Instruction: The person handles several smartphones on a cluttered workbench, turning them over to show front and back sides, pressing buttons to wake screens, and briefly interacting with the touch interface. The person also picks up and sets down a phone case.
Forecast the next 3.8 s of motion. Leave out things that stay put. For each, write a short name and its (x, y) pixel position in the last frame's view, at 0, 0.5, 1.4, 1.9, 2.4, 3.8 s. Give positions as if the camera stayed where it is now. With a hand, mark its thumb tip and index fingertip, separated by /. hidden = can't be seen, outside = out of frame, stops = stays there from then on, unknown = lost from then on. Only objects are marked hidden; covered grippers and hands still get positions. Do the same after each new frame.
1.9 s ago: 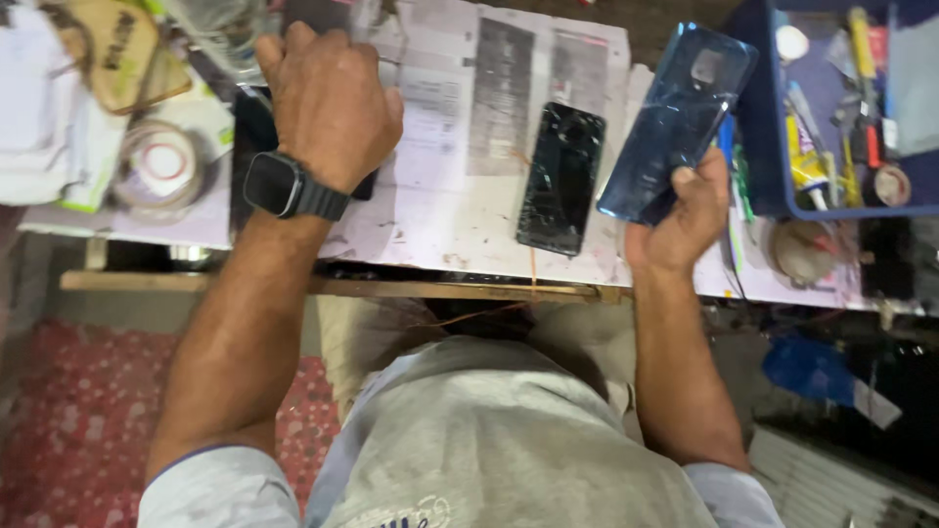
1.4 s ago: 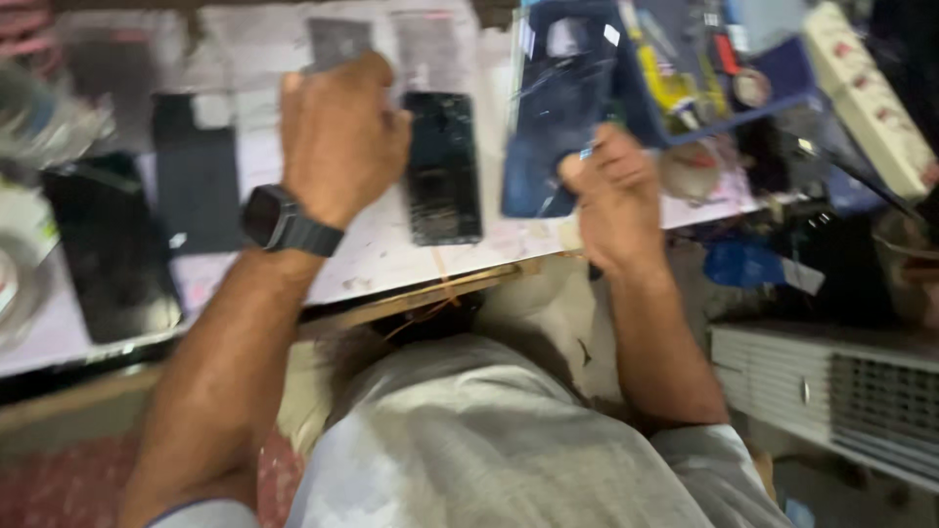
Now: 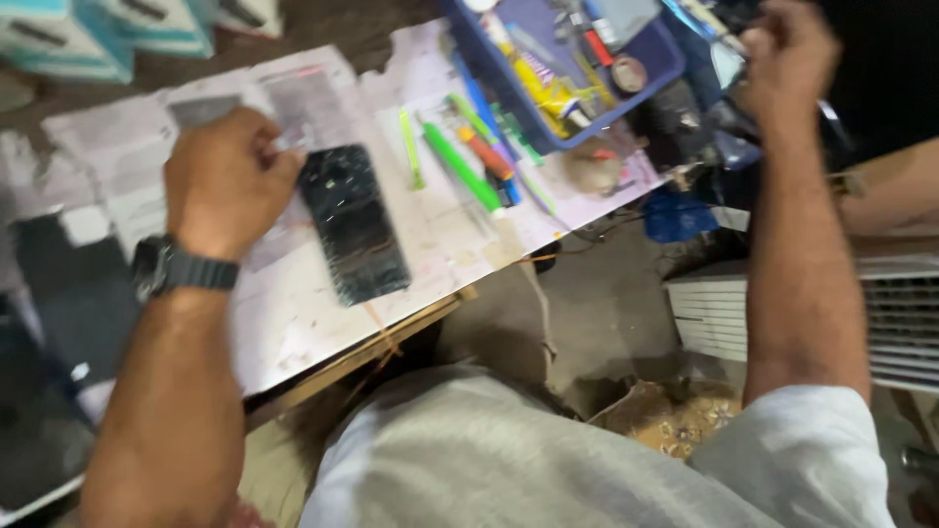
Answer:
black smartphone with cracked back and round camera: (354, 223) (354, 223) (343, 188) (307, 134) (323, 140) (316, 144)
glossy blue phone back cover: (714, 38) hidden hidden (608, 52) stops
left hand: (296, 154)/(274, 136) (283, 173)/(274, 154) (226, 101)/(242, 122) (285, 135)/(281, 140) stops
right hand: (761, 44)/(763, 18) (373, 292)/(398, 201) (366, 194)/(379, 177) (352, 137)/(335, 121) (360, 132)/(337, 122) (364, 161)/(328, 133)

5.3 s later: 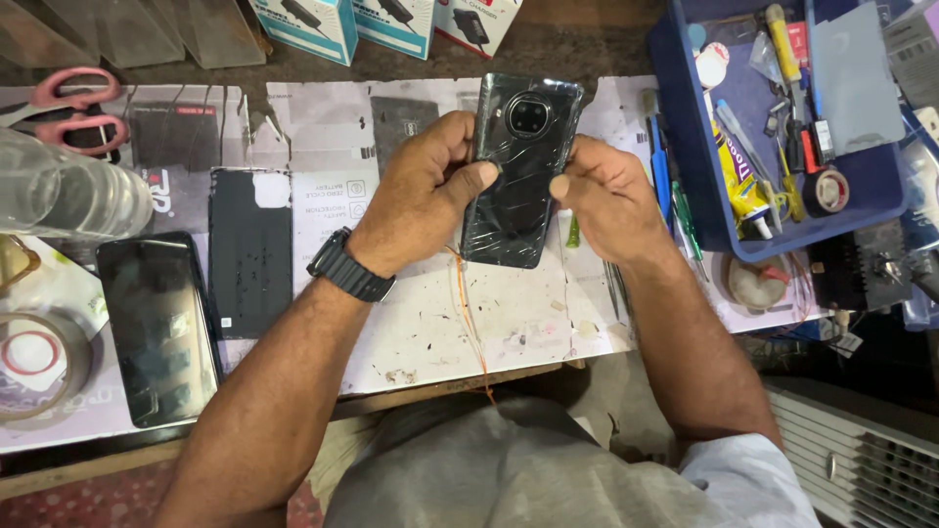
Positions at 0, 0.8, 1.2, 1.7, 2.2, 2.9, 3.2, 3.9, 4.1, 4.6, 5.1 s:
black smartphone with cracked back and round camera: (521, 170) (463, 168) (463, 173) (454, 161) (476, 181) (478, 186) (478, 185) (476, 179) (474, 179) (467, 176) (449, 156)
left hand: (491, 170)/(498, 142) (407, 102)/(495, 108) (381, 106)/(492, 111) (344, 88)/(486, 95) (376, 93)/(520, 103) (386, 95)/(529, 114) (387, 94)/(528, 113) (381, 87)/(524, 107) (377, 90)/(518, 101) (353, 86)/(504, 101) (344, 74)/(489, 95)
right hand: (559, 184)/(536, 160) (520, 206)/(556, 124) (509, 229)/(514, 187) (481, 276)/(486, 209) (482, 263)/(543, 138) (480, 277)/(539, 148) (484, 278)/(540, 148) (487, 274)/(539, 138) (485, 273)/(536, 134) (493, 289)/(544, 129) (486, 278)/(511, 174)

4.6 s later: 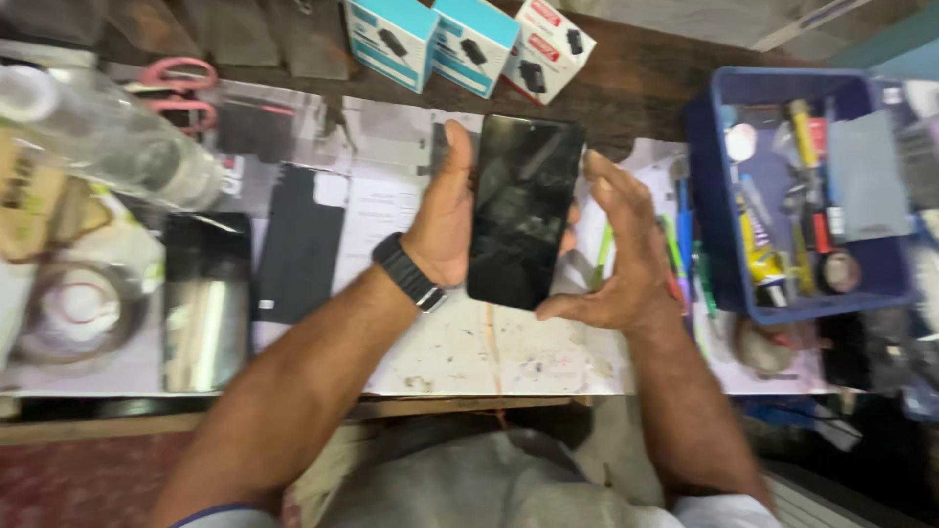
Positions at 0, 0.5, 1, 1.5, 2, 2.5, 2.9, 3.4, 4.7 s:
black smartphone with cracked back and round camera: (524, 213) (508, 195) (523, 200) (522, 198) (511, 201) (608, 179) (602, 175) (588, 176) (592, 192)
left hand: (444, 125)/(563, 156) (435, 116)/(550, 150) (449, 120)/(564, 146) (451, 120)/(560, 138) (472, 115)/(555, 144) (616, 273)/(606, 170) (556, 188)/(561, 145) (548, 196)/(574, 172) (555, 207)/(569, 185)
right hand: (531, 317)/(602, 181) (522, 308)/(560, 217) (560, 254)/(604, 204) (541, 277)/(551, 234) (508, 294)/(543, 251) (616, 248)/(606, 210) (612, 251)/(604, 207) (603, 249)/(598, 213) (627, 231)/(608, 199)

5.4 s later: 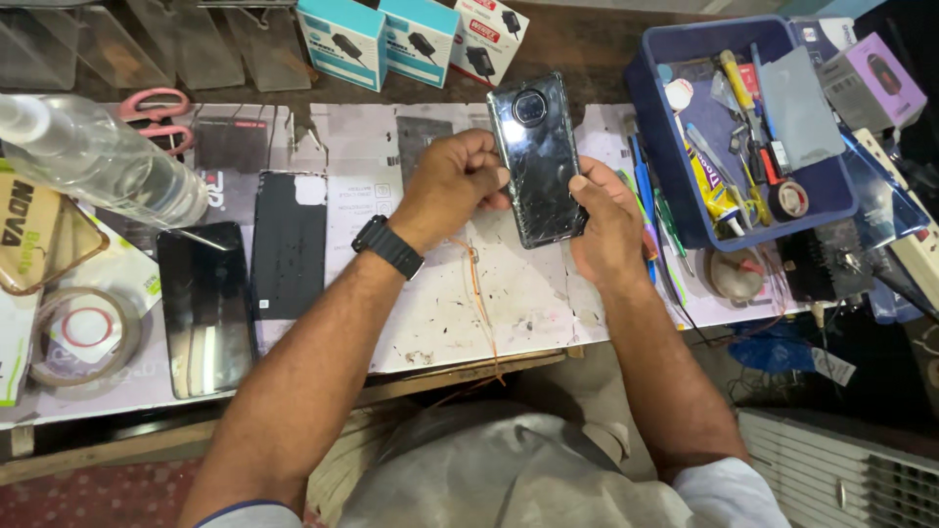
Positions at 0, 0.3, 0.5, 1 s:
left hand: (504, 174)/(514, 161) (504, 176)/(513, 161) (504, 174)/(513, 159) (527, 166)/(519, 144)
right hand: (577, 182)/(556, 161) (578, 184)/(559, 161) (577, 186)/(560, 164) (545, 186)/(542, 155)

